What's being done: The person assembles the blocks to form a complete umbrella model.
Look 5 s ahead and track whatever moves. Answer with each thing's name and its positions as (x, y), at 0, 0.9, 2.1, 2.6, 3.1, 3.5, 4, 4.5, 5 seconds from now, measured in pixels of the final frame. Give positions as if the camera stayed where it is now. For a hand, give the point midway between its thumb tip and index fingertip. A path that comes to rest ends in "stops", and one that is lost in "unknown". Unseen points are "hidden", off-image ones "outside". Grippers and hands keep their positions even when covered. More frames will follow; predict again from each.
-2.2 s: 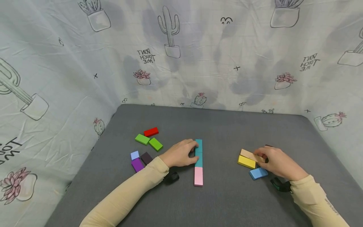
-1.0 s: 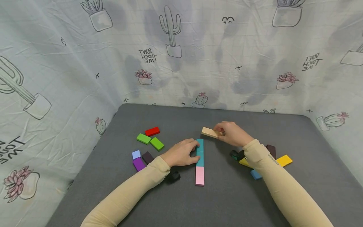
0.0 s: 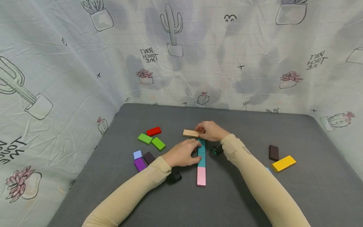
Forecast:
right hand: (195, 134) (197, 136) (196, 136) (197, 136) (204, 132) (203, 137) (202, 138) (205, 138) (232, 144)

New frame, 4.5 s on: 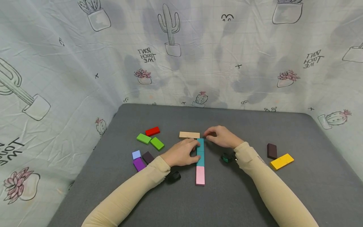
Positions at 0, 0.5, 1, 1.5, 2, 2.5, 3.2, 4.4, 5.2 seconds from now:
long orange-yellow block: (282, 161) (282, 161) (281, 162) (281, 163) (281, 164) (280, 164) (250, 142) (212, 135) (209, 135)
right hand: (204, 137) (230, 143) (263, 154) (277, 165) (279, 167) (277, 167) (248, 144) (208, 136) (204, 138)

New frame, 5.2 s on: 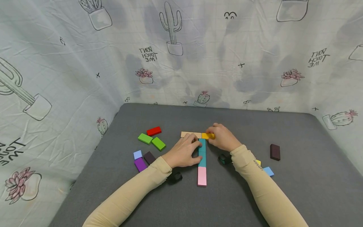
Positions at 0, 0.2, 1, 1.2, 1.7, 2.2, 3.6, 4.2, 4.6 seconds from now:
left hand: (200, 154) (200, 153) (200, 153) (200, 153) (201, 152) (202, 141) (205, 143) stops
right hand: (206, 138) (206, 138) (206, 137) (206, 137) (206, 137) (207, 136) (209, 133) (217, 136) (232, 146)

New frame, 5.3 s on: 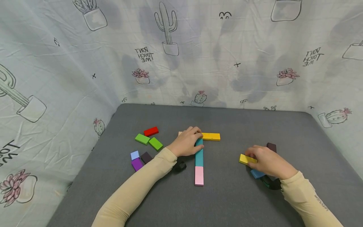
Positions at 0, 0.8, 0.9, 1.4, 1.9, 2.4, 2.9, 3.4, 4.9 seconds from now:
short yellow block: (247, 160) (241, 150) (238, 146) (230, 141) (227, 141) (224, 133) stops
right hand: (246, 163) (241, 150) (238, 146) (228, 140) (227, 141) (223, 135) (221, 133) stops

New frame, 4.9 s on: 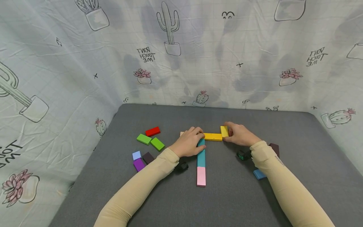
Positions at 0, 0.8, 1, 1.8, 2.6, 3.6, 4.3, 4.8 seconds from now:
dark brown block: (276, 149) (274, 148) (274, 148) (272, 148) (235, 120) (217, 119) stops
right hand: (223, 132) (266, 144) (273, 148) (273, 149) (234, 122) (216, 120) stops

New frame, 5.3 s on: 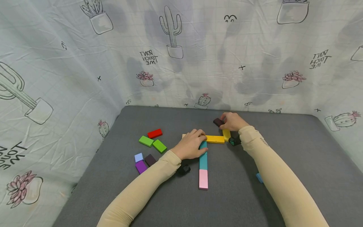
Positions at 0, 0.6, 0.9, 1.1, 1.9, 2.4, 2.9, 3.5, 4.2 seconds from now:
sky blue block: (259, 178) (259, 178) (259, 178) (259, 178) (259, 178) (259, 178) (269, 178) (268, 179) (240, 136)
right hand: (220, 124) (220, 124) (220, 124) (220, 124) (228, 128) (249, 154) (269, 178) (264, 181) (236, 138)

